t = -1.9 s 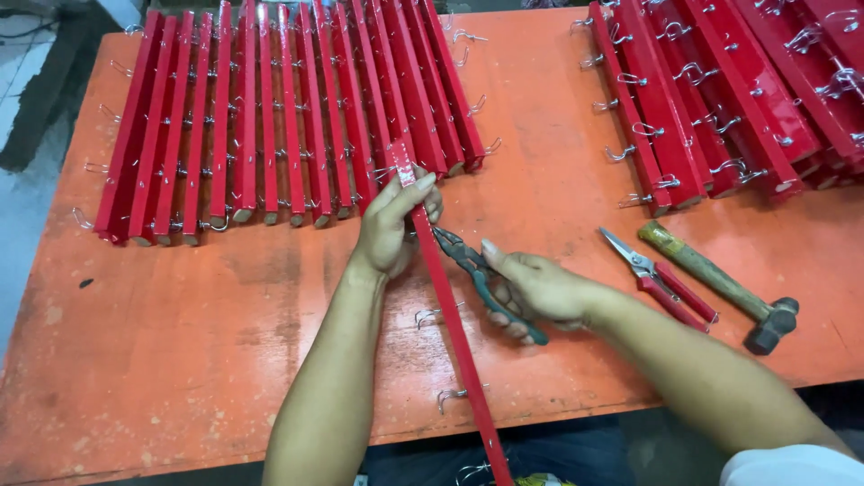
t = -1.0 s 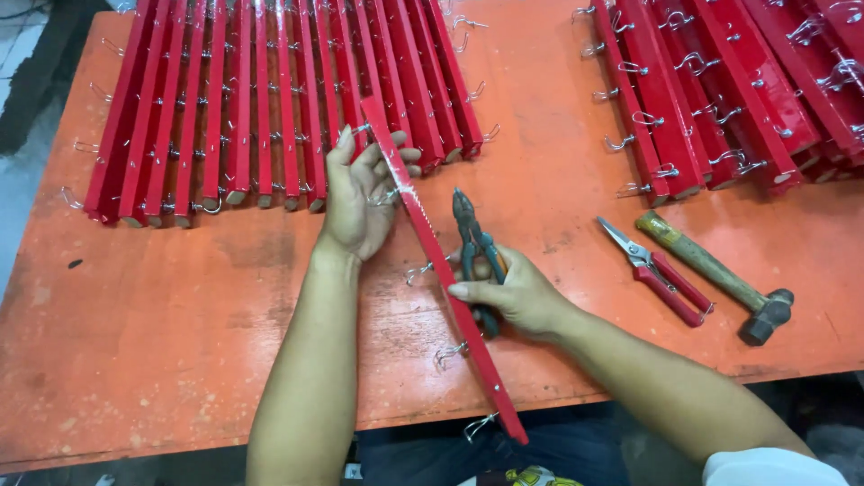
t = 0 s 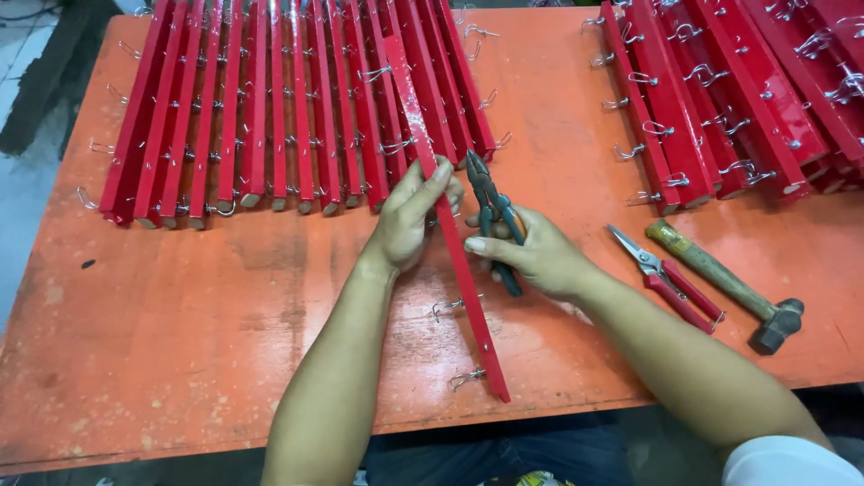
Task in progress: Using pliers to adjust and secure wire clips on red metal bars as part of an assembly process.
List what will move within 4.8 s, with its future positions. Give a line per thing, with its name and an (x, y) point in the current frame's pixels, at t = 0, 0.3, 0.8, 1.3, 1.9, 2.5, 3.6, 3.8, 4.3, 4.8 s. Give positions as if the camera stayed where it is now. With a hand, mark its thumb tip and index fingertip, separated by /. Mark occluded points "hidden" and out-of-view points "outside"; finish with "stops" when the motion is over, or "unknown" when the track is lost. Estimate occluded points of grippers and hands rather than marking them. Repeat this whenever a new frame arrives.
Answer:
teal-handled pliers: (493, 216) (526, 222) (521, 228) (522, 223) (504, 252) (480, 260) (572, 194) (593, 192) (607, 181) (613, 182)
red bar with wire hooks: (445, 220) (439, 218) (437, 218) (438, 218) (430, 216) (429, 212) (501, 187) (532, 188) (570, 178) (573, 210)
left hand: (443, 167)/(451, 168) (439, 165)/(446, 166) (437, 163)/(444, 167) (440, 165)/(449, 169) (429, 162)/(440, 170) (424, 159)/(430, 162) (449, 165)/(449, 168) (466, 174)/(470, 183) (525, 222)/(554, 255) (466, 234)/(500, 246)
right hand: (473, 247)/(474, 227) (525, 229)/(524, 247) (529, 228)/(510, 235) (525, 224)/(511, 239) (509, 228)/(516, 266) (477, 264)/(474, 287) (598, 205)/(543, 190) (603, 216)/(556, 164) (616, 164)/(591, 165) (612, 161)/(582, 182)

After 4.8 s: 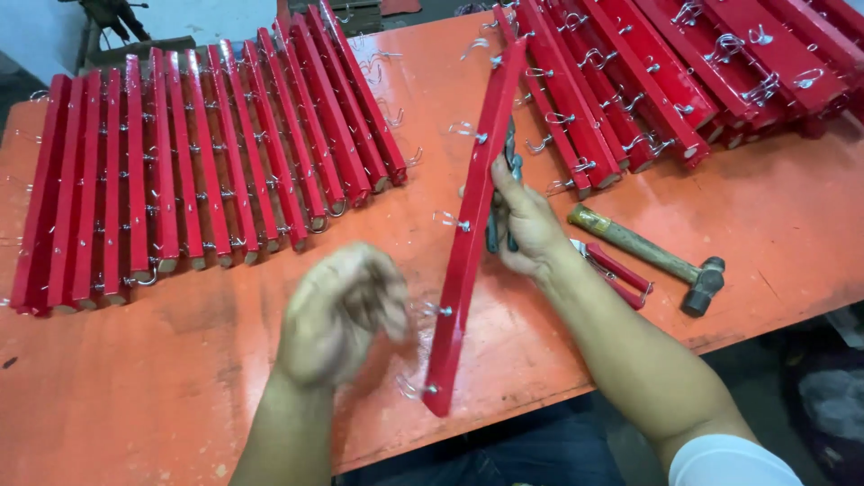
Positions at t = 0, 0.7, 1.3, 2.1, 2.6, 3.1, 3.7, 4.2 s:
teal-handled pliers: (506, 182) (427, 234) (411, 235) (422, 231) (459, 242) (451, 237) (448, 249) (426, 286)
red bar with wire hooks: (475, 216) (418, 288) (405, 292) (398, 294) (407, 299) (407, 301) (403, 301) (403, 312)
left hand: (350, 266)/(393, 269) (374, 224)/(384, 219) (382, 231)/(382, 224) (375, 217)/(373, 227) (385, 225)/(382, 228) (387, 225)/(382, 223) (380, 225)/(378, 222) (378, 226)/(372, 222)
right hand: (498, 164)/(480, 188) (405, 263)/(417, 265) (389, 270)/(401, 265) (407, 257)/(419, 261) (460, 239)/(471, 258) (446, 241)/(440, 249) (432, 228)/(468, 270) (428, 266)/(430, 310)

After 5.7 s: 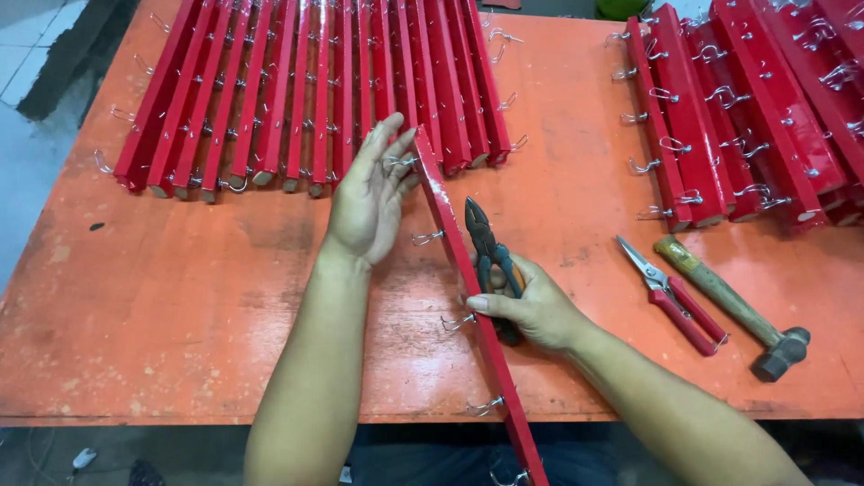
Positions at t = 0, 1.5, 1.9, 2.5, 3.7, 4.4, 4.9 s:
teal-handled pliers: (491, 263) (502, 186) (492, 164) (494, 155) (462, 223) (504, 317) (604, 154)
red bar with wire hooks: (475, 300) (461, 302) (463, 301) (460, 303) (453, 309) (445, 286) (533, 141)
left hand: (380, 132)/(399, 114) (404, 156)/(410, 140) (406, 150)/(414, 143) (410, 156)/(416, 146) (403, 155)/(413, 148) (327, 113)/(356, 105) (471, 179)/(457, 140)
right hand: (476, 301)/(475, 270) (498, 188)/(493, 201) (482, 165)/(489, 188) (478, 159)/(489, 179) (453, 209)/(455, 250) (505, 374)/(482, 341) (566, 202)/(577, 194)

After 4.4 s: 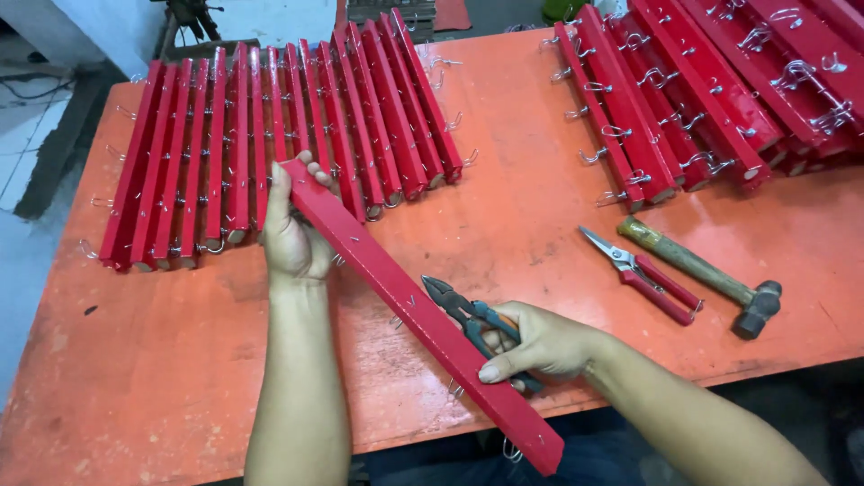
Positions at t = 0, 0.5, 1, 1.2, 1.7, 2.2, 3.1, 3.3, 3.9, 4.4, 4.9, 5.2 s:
teal-handled pliers: (478, 324) (531, 157) (467, 81) (456, 84) (455, 93) (477, 101) (639, 117) (666, 111) (674, 164) (561, 175) (508, 174) (487, 205)
red bar with wire hooks: (412, 305) (464, 157) (444, 78) (439, 88) (443, 93) stops
red bar with wire hooks: (624, 105) (624, 105) (624, 105) (624, 105) (624, 105) (624, 105) (624, 105) (648, 85) (605, 97) (493, 208) (495, 271) (478, 293)
left hand: (275, 168)/(303, 155) (421, 201)/(402, 168) (430, 219)/(414, 179) (431, 220)/(415, 178) (433, 216)/(416, 175) (432, 211)/(421, 177) (630, 165)/(624, 144) (635, 164)/(624, 145) (563, 110)/(558, 108) (481, 207)/(491, 197) (465, 267)/(477, 266) (362, 174)/(364, 155)
right hand: (486, 378)/(462, 351) (507, 206)/(517, 197) (454, 114)/(474, 112) (449, 119)/(467, 116) (450, 122)/(463, 121) (473, 126)/(482, 120) (636, 148)/(654, 134) (658, 145)/(674, 130) (631, 192)/(647, 180) (533, 180)/(535, 188) (483, 192)/(485, 194) (462, 226)/(468, 222)

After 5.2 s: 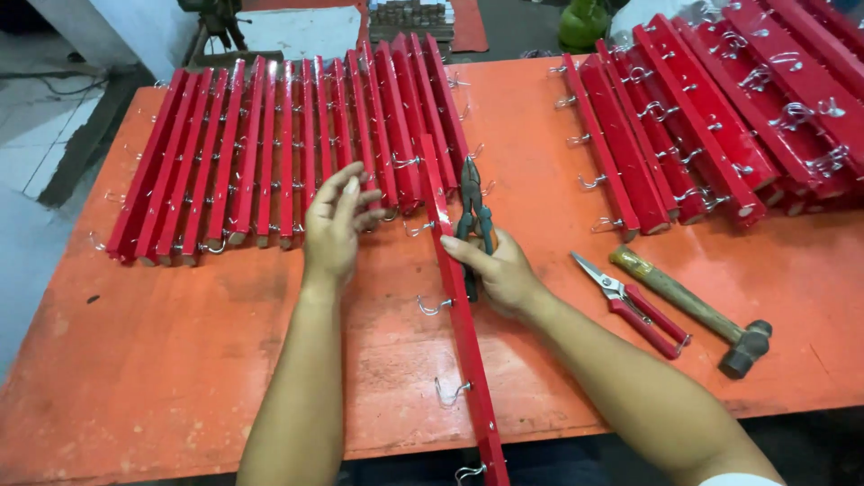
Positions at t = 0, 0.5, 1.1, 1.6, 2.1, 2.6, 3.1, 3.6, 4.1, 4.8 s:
teal-handled pliers: (474, 223) (448, 247) (427, 268) (408, 283) (437, 252) (444, 252) (444, 254) (421, 293) (424, 306) (453, 253)
red bar with wire hooks: (460, 308) (436, 315) (414, 327) (401, 339) (400, 343) (404, 346) (402, 347) (404, 344) (403, 344) (438, 297)
left hand: (353, 185)/(358, 167) (358, 195)/(370, 184) (322, 180)/(373, 186) (315, 182)/(363, 211) (343, 189)/(373, 222) (365, 196)/(381, 229) (361, 194)/(376, 226) (359, 192)/(374, 224) (330, 180)/(363, 210) (359, 187)/(415, 195)
right hand: (448, 241)/(455, 238) (425, 276)/(429, 262) (402, 305)/(408, 290) (378, 323)/(386, 306) (428, 260)/(437, 282) (447, 252)/(443, 270) (432, 243)/(457, 271) (422, 273)/(423, 317) (418, 303)/(415, 323) (432, 284)/(438, 270)

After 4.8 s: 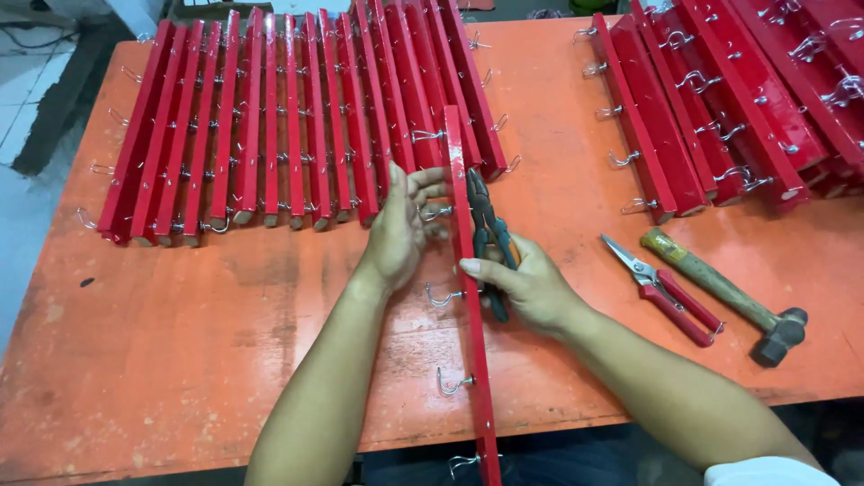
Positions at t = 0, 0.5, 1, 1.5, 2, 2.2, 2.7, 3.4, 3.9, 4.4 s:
teal-handled pliers: (489, 236) (476, 243) (462, 255) (509, 251) (503, 244) (506, 242) (499, 265) (459, 285) (502, 240) (521, 229)
red bar with wire hooks: (471, 283) (460, 293) (445, 308) (442, 317) (445, 311) (447, 312) (447, 313) (442, 306) (475, 234) (495, 216)
left hand: (391, 164)/(447, 172) (349, 163)/(435, 172) (420, 189)/(422, 176) (436, 212)/(424, 178) (448, 213)/(436, 176) (448, 215)/(434, 176) (442, 207)/(429, 179) (393, 162)/(416, 162) (395, 170)/(387, 159) (461, 227)/(459, 204)
right hand: (467, 270)/(471, 254) (452, 275)/(463, 272) (436, 291)/(436, 267) (511, 252)/(500, 267) (501, 250)/(491, 265) (500, 246)/(499, 261) (490, 242)/(501, 288) (455, 271)/(442, 300) (475, 266)/(483, 254) (484, 245)/(493, 237)

